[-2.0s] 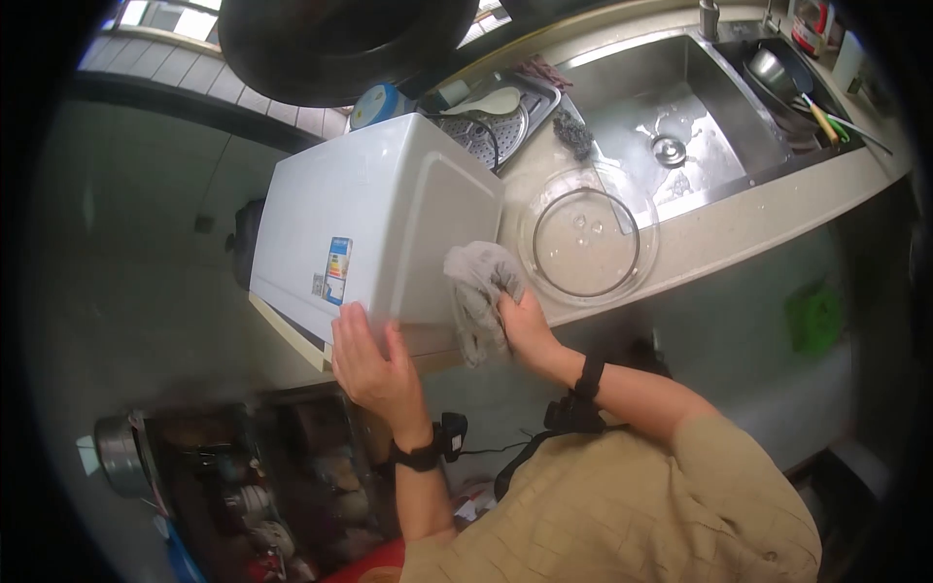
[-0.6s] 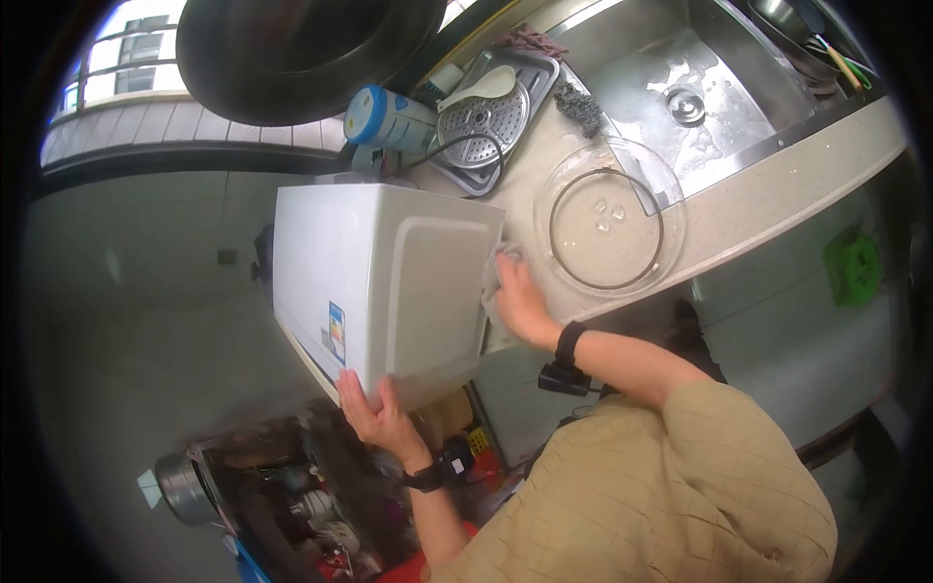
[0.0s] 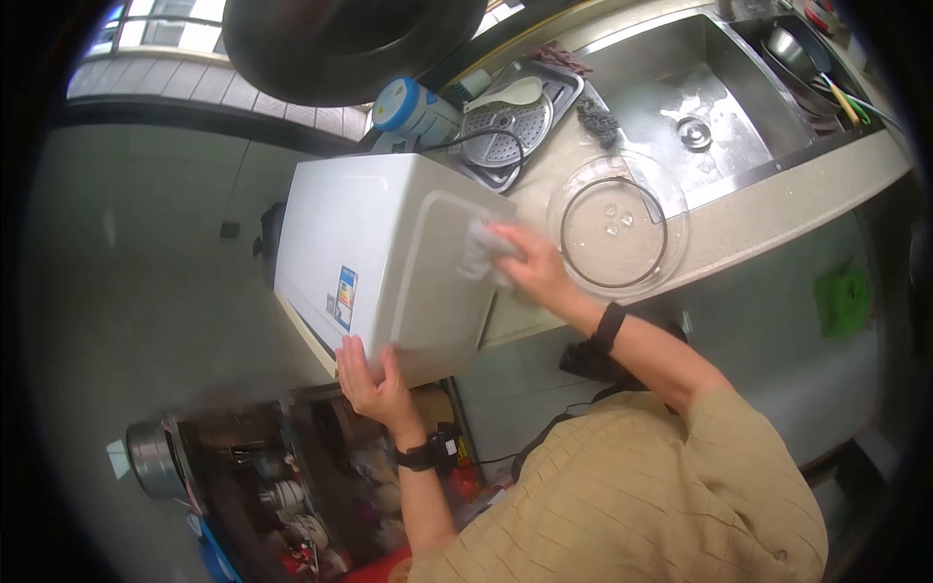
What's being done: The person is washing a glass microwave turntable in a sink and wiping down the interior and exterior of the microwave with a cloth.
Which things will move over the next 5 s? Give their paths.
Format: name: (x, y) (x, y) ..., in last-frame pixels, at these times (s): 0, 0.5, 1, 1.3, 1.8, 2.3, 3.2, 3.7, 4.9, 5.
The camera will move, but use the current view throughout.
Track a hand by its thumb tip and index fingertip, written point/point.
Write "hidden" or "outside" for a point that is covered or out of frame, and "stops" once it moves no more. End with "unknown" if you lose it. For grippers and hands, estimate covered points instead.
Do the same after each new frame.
grey cleaning cloth: (485, 249) (491, 276) (357, 172) (347, 242) (349, 193) (342, 218) (351, 259) (359, 288) hidden hidden
left hand: (385, 348)/(357, 335) (386, 347)/(356, 335) (387, 349)/(357, 336) (366, 376)/(328, 361) (323, 358)/(314, 350) (304, 285)/(307, 274) (391, 350)/(336, 328) (439, 434)/(432, 425) (299, 284)/(315, 265) (291, 288)/(307, 266)
right hand: (496, 247)/(483, 212) (471, 333)/(467, 299) (349, 255)/(343, 241) (342, 349)/(319, 334) (347, 301)/(335, 262) (345, 283)/(336, 266) (375, 320)/(344, 303) (392, 312)/(354, 298) (521, 292)/(534, 274) (524, 300)/(537, 281)

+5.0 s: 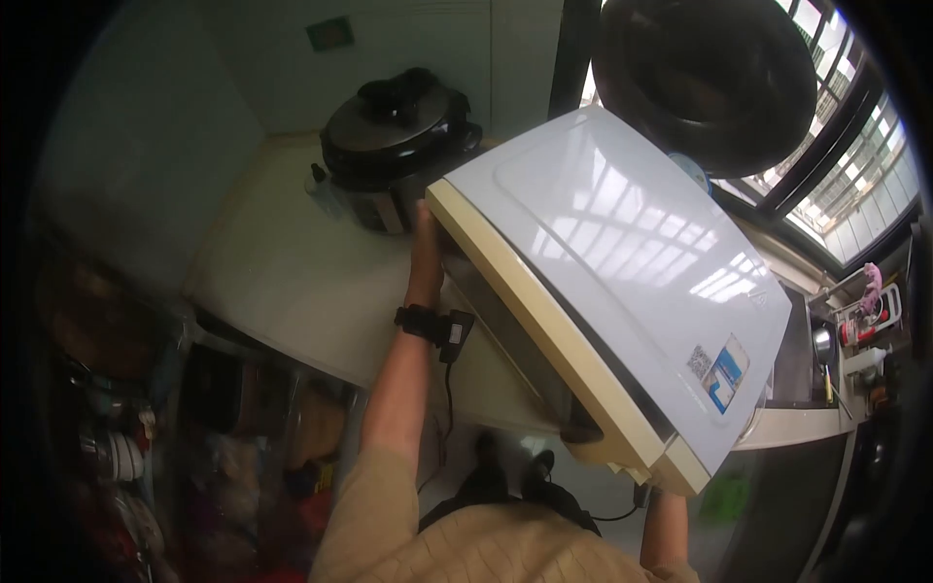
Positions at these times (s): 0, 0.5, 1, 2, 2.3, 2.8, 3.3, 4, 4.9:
white and cream microwave oven: (612, 294) (570, 313) (560, 315) (535, 361) (540, 348) (542, 337) (523, 333) (516, 341) (527, 347)
left hand: (422, 201)/(445, 193) (355, 298)/(370, 280) (361, 349)/(368, 340) (358, 338)/(372, 337) (350, 349)/(367, 348) (362, 335)/(384, 338) unknown
right hand: (687, 416)/(679, 402) (701, 418)/(692, 402) (689, 429)/(680, 415) (689, 451)/(678, 439) (702, 438)/(691, 424) (737, 387)/(722, 372) (747, 377)/(730, 363) (755, 349)/(733, 337) (768, 333)/(735, 320)

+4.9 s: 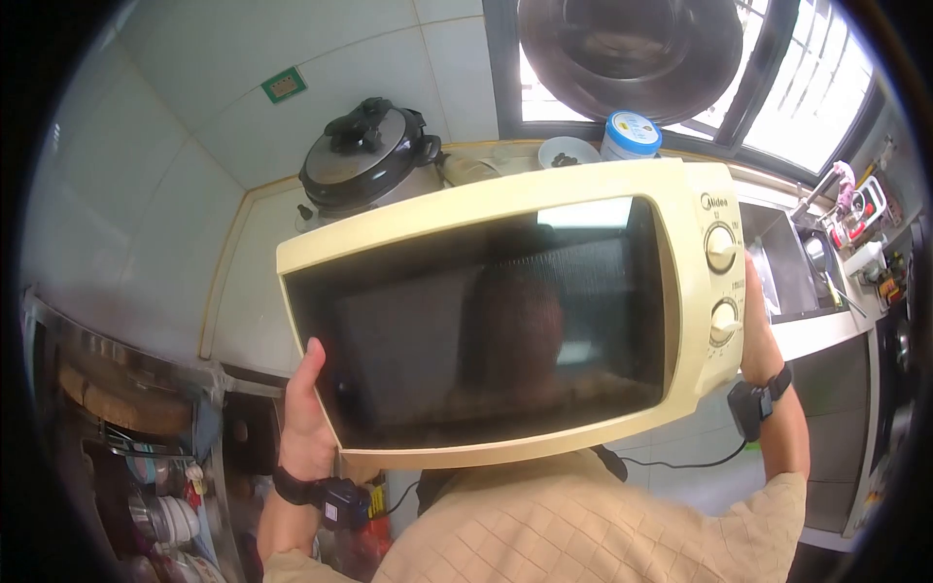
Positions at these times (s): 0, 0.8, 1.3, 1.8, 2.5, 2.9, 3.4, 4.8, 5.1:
white and cream microwave oven: (518, 313) (543, 261) (542, 256) (529, 231) (536, 224) (527, 253) stops
grey cleaning cloth: hidden hidden hidden hidden (724, 238) (698, 313) (501, 280) (489, 277) (619, 262)
left hand: (315, 335)/(355, 323) (323, 262)/(363, 260) (332, 244)/(372, 246) (361, 197)/(381, 195) (275, 288)/(317, 235) (296, 295)/(318, 240) (303, 315)/(327, 259) (344, 320)/(339, 262) (360, 321)/(339, 269)
right hand: (735, 247)/(701, 245) (727, 192)/(691, 198) (723, 168)/(696, 174) (696, 151)/(671, 165) (745, 218)/(729, 206) (647, 366)/(690, 339) (482, 342)/(458, 332) (481, 330)/(446, 307) (548, 301)/(562, 259)

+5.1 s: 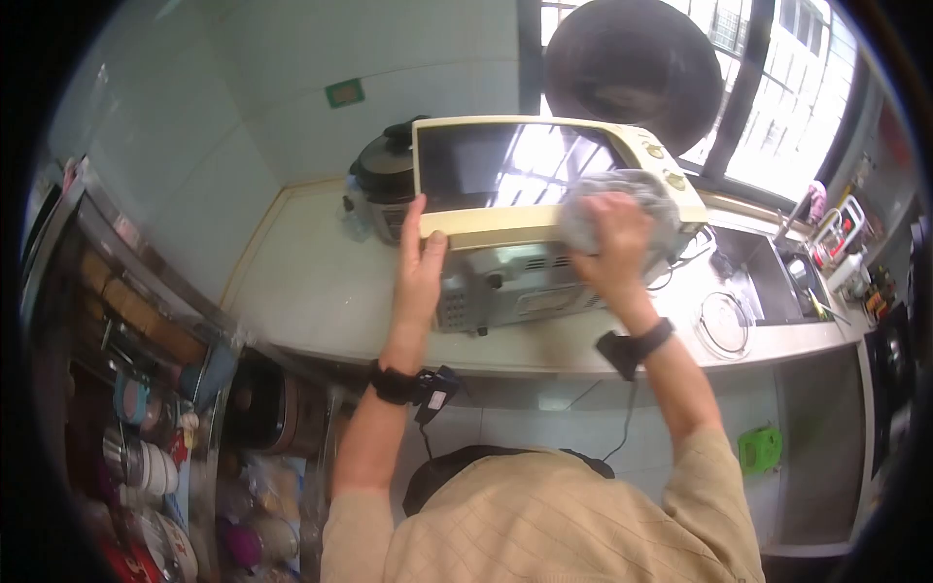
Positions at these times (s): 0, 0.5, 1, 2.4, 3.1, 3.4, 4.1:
grey cleaning cloth: (620, 207) (533, 200) (513, 208) (475, 195) (526, 173) (519, 201) (583, 161)
left hand: (439, 231)/(424, 198) (519, 266)/(527, 222) (475, 245)/(487, 206) (420, 178)/(431, 153) (534, 220)/(556, 188) (510, 216)/(536, 182) (577, 182)/(604, 165)
right hand: (571, 243)/(583, 201) (562, 240)/(548, 199) (540, 219)/(525, 198) (470, 184)/(465, 162) (599, 190)/(586, 173) (585, 191)/(578, 167) (627, 166)/(622, 140)

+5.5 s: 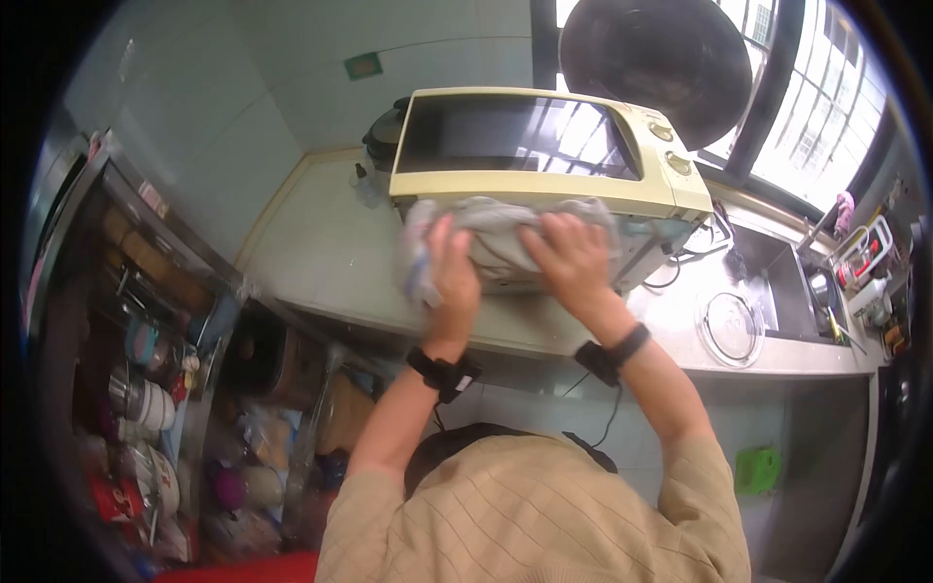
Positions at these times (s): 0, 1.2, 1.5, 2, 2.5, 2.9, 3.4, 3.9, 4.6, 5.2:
grey cleaning cloth: (499, 238) (479, 265) (479, 277) (489, 306) (551, 252) (561, 309) (583, 275) (599, 256) (624, 272) (659, 226)
left hand: (462, 254)/(472, 239) (462, 289)/(441, 275) (434, 308)/(423, 285) (490, 323)/(478, 302) (505, 285)/(515, 267) (526, 328)/(532, 316) (555, 299)/(562, 283) (582, 273)/(586, 255) (614, 282)/(623, 262) (636, 245)/(644, 227)
right hand: (545, 248)/(532, 231) (466, 298)/(450, 276) (473, 306)/(448, 285) (512, 318)/(493, 296) (568, 277)/(561, 250) (556, 331)/(565, 307) (590, 293)/(604, 279) (599, 279)/(613, 268) (614, 293)/(637, 279) (658, 250)/(669, 239)

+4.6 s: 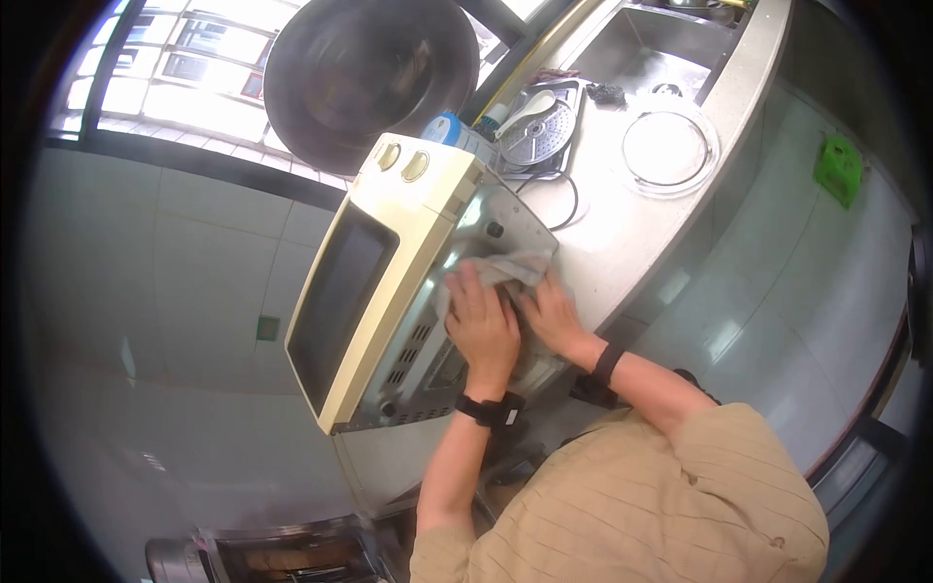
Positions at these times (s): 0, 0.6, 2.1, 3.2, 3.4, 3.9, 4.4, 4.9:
grey cleaning cloth: (504, 277) (464, 230) (511, 265) (414, 196) (419, 201) (437, 209) (406, 208) (389, 197)
left hand: (504, 297)/(489, 278) (470, 266)/(457, 247) (493, 285)/(485, 263) (392, 187)/(380, 185) (394, 184)/(388, 188) (352, 234)/(353, 233) (374, 190)/(352, 203) (370, 196)/(350, 191)
right hand: (523, 294)/(525, 262) (485, 247)/(481, 228) (535, 253)/(526, 238) (433, 229)/(419, 173) (432, 221)/(420, 172) (424, 230)/(412, 198) (416, 232)/(407, 191) (412, 205)/(412, 189)

